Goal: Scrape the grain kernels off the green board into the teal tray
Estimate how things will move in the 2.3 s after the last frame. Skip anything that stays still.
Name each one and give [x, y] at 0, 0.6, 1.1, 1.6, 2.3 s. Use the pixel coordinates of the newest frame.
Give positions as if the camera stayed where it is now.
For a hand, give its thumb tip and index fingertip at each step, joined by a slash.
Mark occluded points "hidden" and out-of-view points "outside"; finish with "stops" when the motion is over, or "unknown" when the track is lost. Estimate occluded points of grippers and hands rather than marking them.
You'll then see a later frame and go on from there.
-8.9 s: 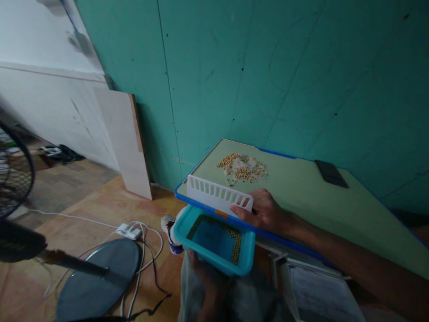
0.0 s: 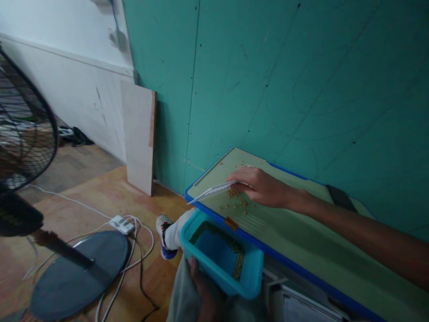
white slotted plastic scraper: [214, 191] [216, 187] [241, 175] [240, 178] [236, 185]
yellow grain kernels: [236, 196] [238, 198] [240, 199] [241, 201] [241, 205]
right hand: [231, 186]/[227, 189] [235, 184]/[229, 186] [250, 175]/[245, 171] [247, 177]/[242, 172] [245, 182]/[236, 175]

